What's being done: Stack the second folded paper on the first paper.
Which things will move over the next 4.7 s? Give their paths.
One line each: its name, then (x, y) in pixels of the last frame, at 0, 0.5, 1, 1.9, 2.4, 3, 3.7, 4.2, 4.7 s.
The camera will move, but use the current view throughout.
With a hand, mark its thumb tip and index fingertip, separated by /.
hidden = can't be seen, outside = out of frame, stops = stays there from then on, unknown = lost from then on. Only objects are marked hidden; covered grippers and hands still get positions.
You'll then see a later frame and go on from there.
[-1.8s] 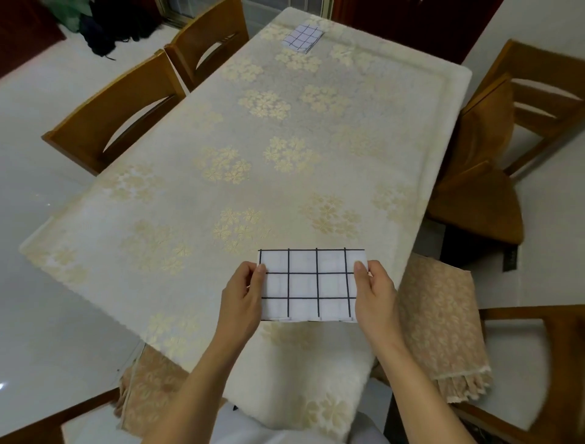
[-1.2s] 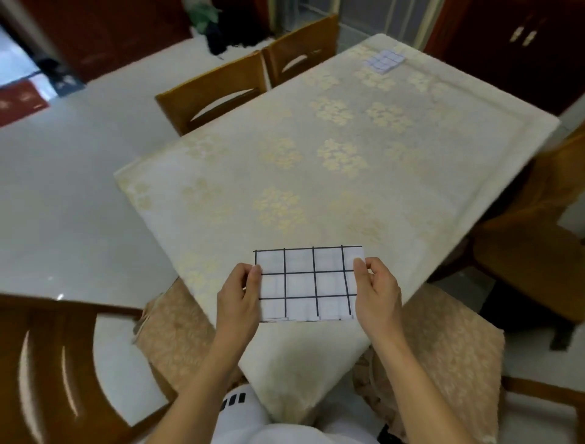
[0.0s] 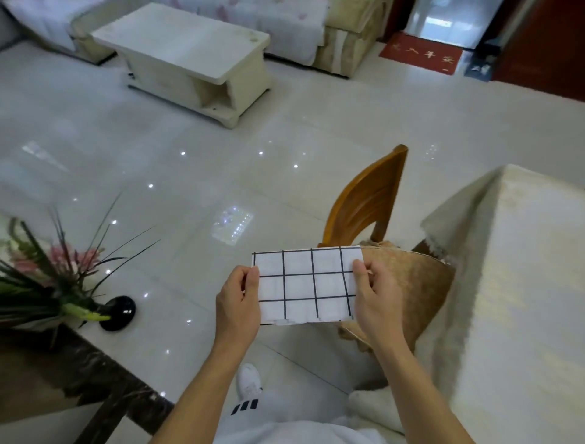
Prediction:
folded white grid-patterned paper: (306, 286) (205, 241) (217, 184) (280, 104) (304, 65) (375, 57) (468, 58) (536, 45) outside
left hand: (252, 270)/(258, 288) (154, 228)/(161, 241) (177, 173)/(181, 185) (255, 87)/(254, 97) (286, 47)/(284, 56) (362, 39)/(358, 47) (459, 40)/(453, 49) (531, 30)/(521, 37) outside/(575, 43)
right hand: (358, 261)/(348, 273) (249, 218)/(244, 228) (256, 166)/(251, 176) (315, 100)/(309, 108) (334, 66)/(328, 71) (405, 62)/(397, 66) (501, 65)/(490, 69) (569, 52)/(556, 56) outside

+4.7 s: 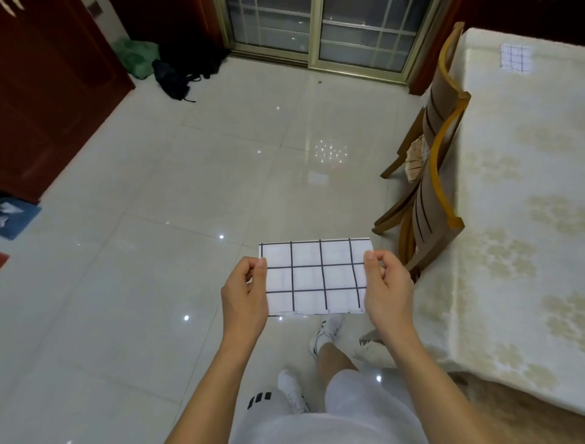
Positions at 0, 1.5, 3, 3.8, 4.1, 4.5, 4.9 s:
folded white grid-patterned paper: (315, 277) (368, 49) outside (522, 8) (522, 27) (518, 55) (517, 59)
left hand: (260, 261)/(266, 280) (338, 36)/(340, 49) outside outside/(515, 2) (521, 17)/(518, 19) (519, 41)/(517, 43) (520, 45)/(517, 46)
right hand: (371, 253)/(362, 268) (404, 41)/(397, 50) outside/(507, 2) (544, 16)/(537, 17) (541, 35)/(533, 36) (531, 67)/(523, 70) (530, 73)/(522, 76)

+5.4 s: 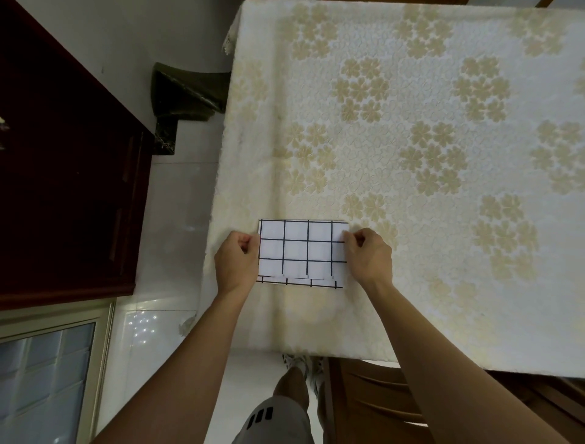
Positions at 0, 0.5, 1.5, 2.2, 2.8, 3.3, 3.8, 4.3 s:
left hand: (253, 237)/(252, 244) (266, 303)/(270, 280) (281, 305)/(267, 269) (282, 324)/(268, 285) (278, 325)/(263, 288) (281, 318)/(263, 283) (280, 315)/(264, 280) (286, 310)/(267, 274)
right hand: (349, 232)/(350, 241) (358, 297)/(355, 283) (314, 306)/(331, 270) (315, 325)/(334, 286) (312, 329)/(331, 292) (308, 321)/(332, 284) (314, 317)/(333, 282) (314, 312)/(335, 276)

